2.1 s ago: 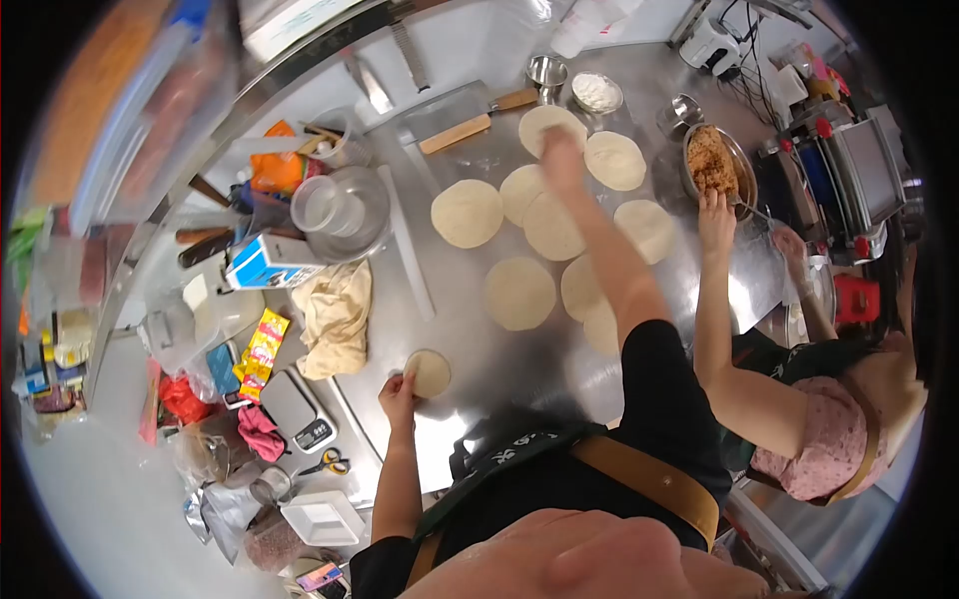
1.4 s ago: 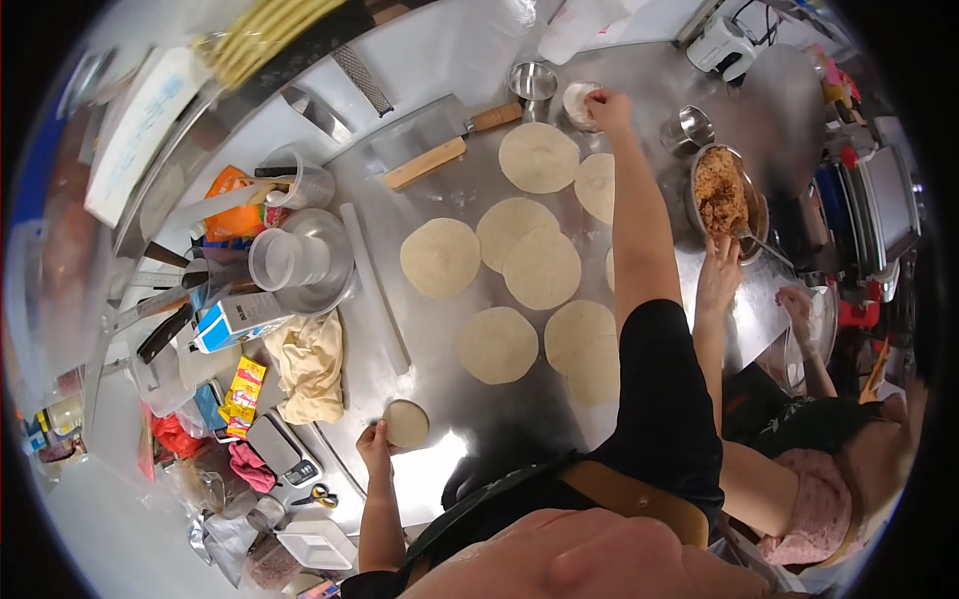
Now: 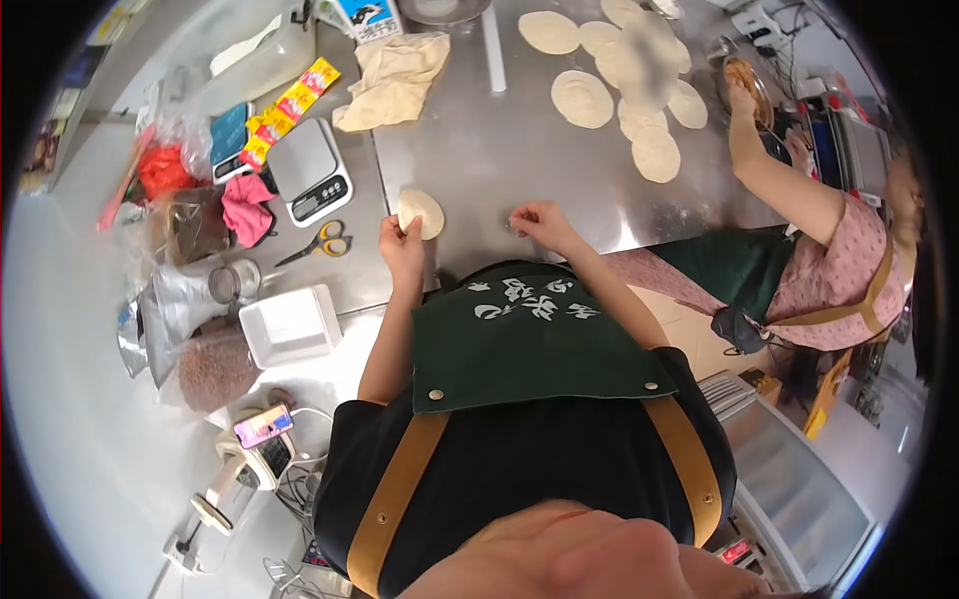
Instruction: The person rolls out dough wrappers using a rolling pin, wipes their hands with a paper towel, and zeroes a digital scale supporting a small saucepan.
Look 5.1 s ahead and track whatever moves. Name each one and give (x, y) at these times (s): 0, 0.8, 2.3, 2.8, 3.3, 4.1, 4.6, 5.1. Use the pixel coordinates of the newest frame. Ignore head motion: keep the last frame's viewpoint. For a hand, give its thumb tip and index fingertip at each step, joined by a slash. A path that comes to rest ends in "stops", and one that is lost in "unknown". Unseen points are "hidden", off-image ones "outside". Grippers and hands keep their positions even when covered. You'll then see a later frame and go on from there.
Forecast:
round dough wrapper: (421, 213) (437, 206) (446, 198) (534, 191) (519, 161) stops
white rolling pin: (490, 33) (490, 33) (492, 46) (605, 166) (615, 175) (552, 181) (536, 175) (538, 177)
left hand: (417, 217)/(409, 216) (434, 208)/(426, 208) (443, 210)/(441, 200) (526, 187)/(525, 181) (513, 152)/(509, 145) (503, 152)/(496, 151) (494, 160)/(495, 151) (512, 152)/(507, 146)
right hand: (515, 218)/(515, 221) (528, 206)/(524, 202) (484, 60)/(501, 54) (604, 217)/(610, 212) (611, 226)/(622, 228) (558, 187)/(549, 172) (538, 155)/(550, 134) (536, 157)/(547, 133)

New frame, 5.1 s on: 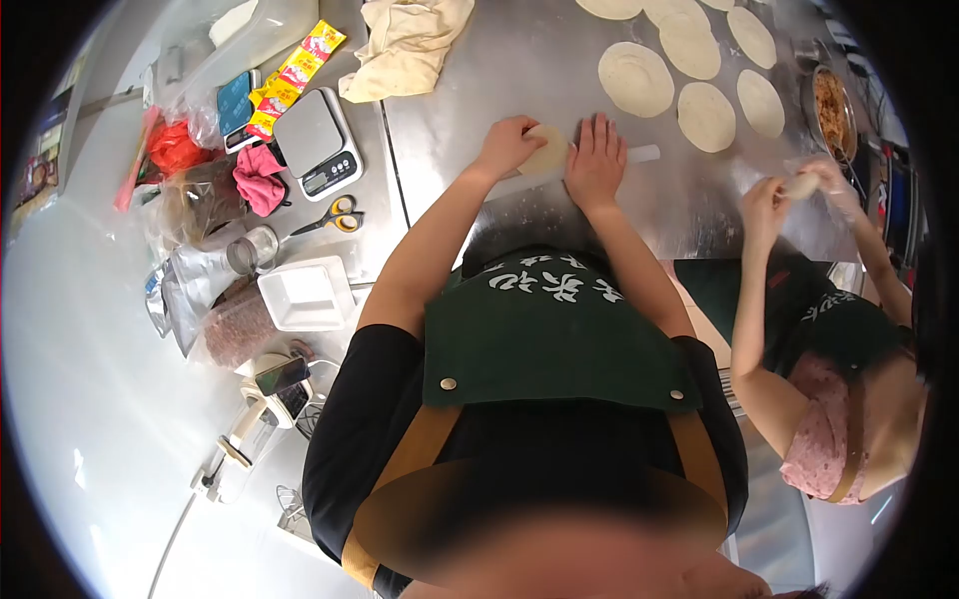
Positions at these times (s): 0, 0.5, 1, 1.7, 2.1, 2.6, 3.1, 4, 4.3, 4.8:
round dough wrapper: (542, 151) (545, 166) (538, 164) (545, 164) (553, 172) (547, 169) (544, 165) (549, 171) stops
white rolling pin: (571, 171) (586, 212) (572, 181) (572, 190) (595, 214) (580, 190) (574, 176) (583, 192) stops
left hand: (542, 140)/(538, 129) (531, 165)/(527, 153) (521, 169)/(518, 155) (538, 157)/(534, 147) (533, 169)/(529, 159) (528, 171)/(526, 157) (546, 154)/(541, 140) (530, 173)/(527, 161) (537, 164)/(534, 148) (547, 164)/(545, 150)
right hand: (572, 147)/(589, 121) (598, 219)/(595, 198) (569, 158)/(578, 137) (570, 172)/(581, 140) (609, 221)/(607, 202) (580, 171)/(590, 145) (572, 151)/(585, 122) (582, 177)/(589, 153) (582, 160)/(590, 133) (578, 171)/(591, 142)

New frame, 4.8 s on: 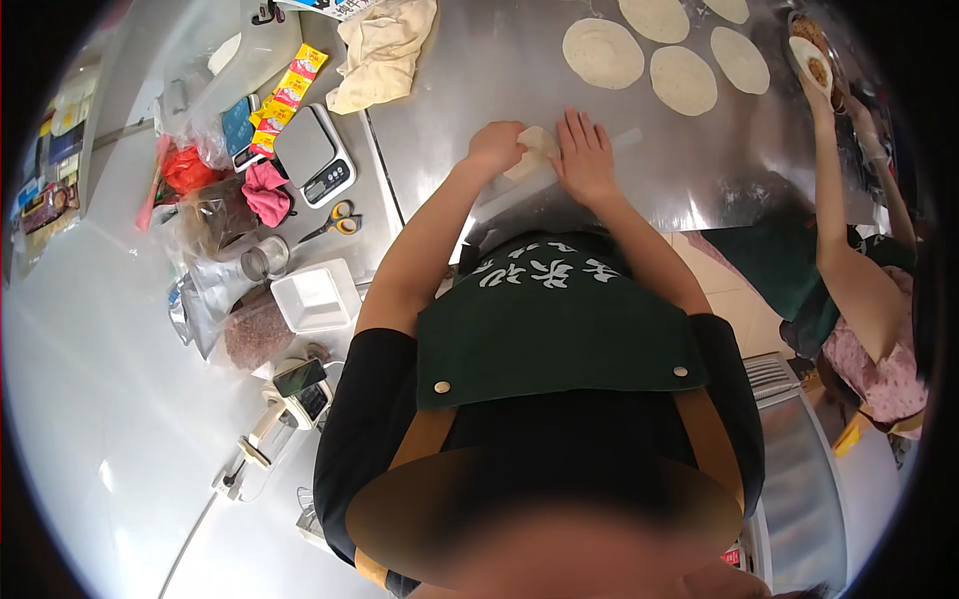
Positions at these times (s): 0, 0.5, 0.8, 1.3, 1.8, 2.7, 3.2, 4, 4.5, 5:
white rolling pin: (556, 172) (570, 185) (558, 173) (554, 171) (564, 193) (556, 176) (555, 169) (567, 176) (556, 168) (574, 199)
left hand: (523, 148)/(521, 135) (506, 157)/(501, 146) (504, 158)/(500, 146) (512, 145)/(509, 137) (521, 157)/(518, 147) (512, 149)/(511, 134) (526, 145)/(521, 135) (515, 160)/(514, 147) (525, 143)/(524, 137) (523, 155)/(518, 145)
right hand: (553, 151)/(561, 120) (586, 190)/(580, 173) (561, 166)/(562, 142) (554, 146)/(558, 117) (580, 196)/(575, 167) (557, 153)/(559, 123) (548, 135)/(555, 103) (579, 183)/(576, 165) (557, 143)/(563, 113) (596, 202)/(590, 187)

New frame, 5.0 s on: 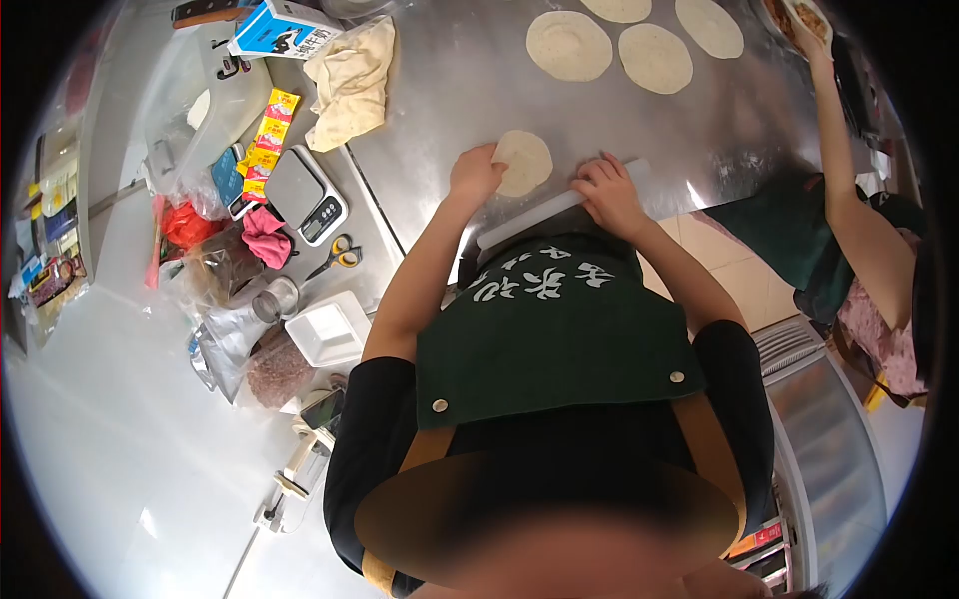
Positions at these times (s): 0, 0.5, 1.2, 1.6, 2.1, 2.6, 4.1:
white rolling pin: (563, 202) (545, 185) (549, 195) (534, 179) (526, 162) (549, 197) (534, 181)
right hand: (586, 201)/(577, 187) (545, 152)/(546, 123) (566, 192)/(563, 162) (552, 177)/(547, 155) (527, 138)/(527, 101) (577, 189)/(571, 176) (540, 154)/(544, 129)

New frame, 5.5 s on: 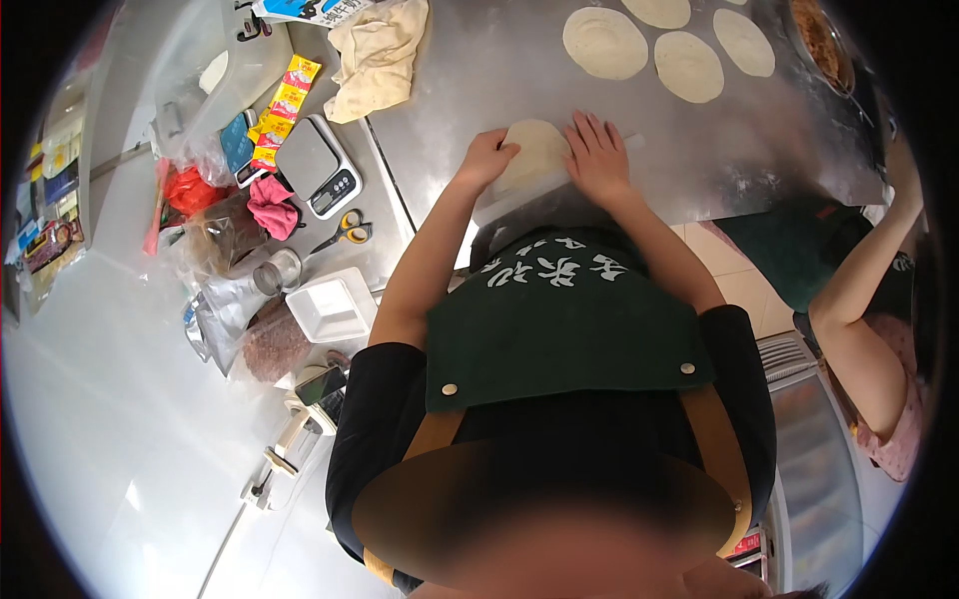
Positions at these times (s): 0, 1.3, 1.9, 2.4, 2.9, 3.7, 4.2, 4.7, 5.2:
white rolling pin: (559, 178) (551, 171) (559, 190) (557, 174) (544, 156) (559, 175) (541, 152) (584, 206) (556, 182)
left hand: (517, 150)/(517, 145) (512, 151)/(514, 140) (529, 155)/(530, 138) (512, 155)/(513, 145) (526, 134)/(530, 129) (514, 153)/(514, 147) (524, 144)/(526, 138) (522, 156)/(522, 144) (510, 151)/(514, 142)
right hand: (568, 158)/(570, 132) (561, 148)/(561, 122) (580, 181)/(576, 156) (583, 172)/(579, 156) (552, 124)/(557, 92) (582, 176)/(579, 155) (543, 124)/(548, 90) (613, 207)/(609, 190) (563, 156)/(568, 127)

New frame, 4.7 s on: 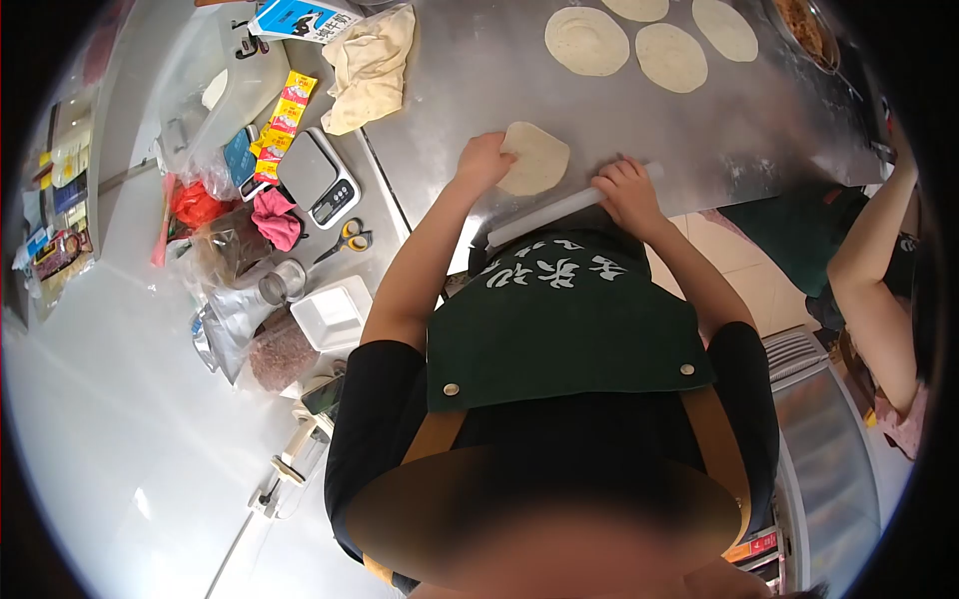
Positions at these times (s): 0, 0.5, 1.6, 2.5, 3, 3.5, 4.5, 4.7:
white rolling pin: (575, 202) (546, 180) (543, 171) (568, 205) (546, 170) (548, 169) (553, 183) (539, 163)
right hand: (605, 202)/(598, 185) (551, 154)/(554, 126) (564, 166)/(558, 141) (600, 200)/(591, 182) (557, 145)/(558, 120) (555, 137)/(552, 104) (568, 150)/(567, 123) (539, 115)/(536, 82)

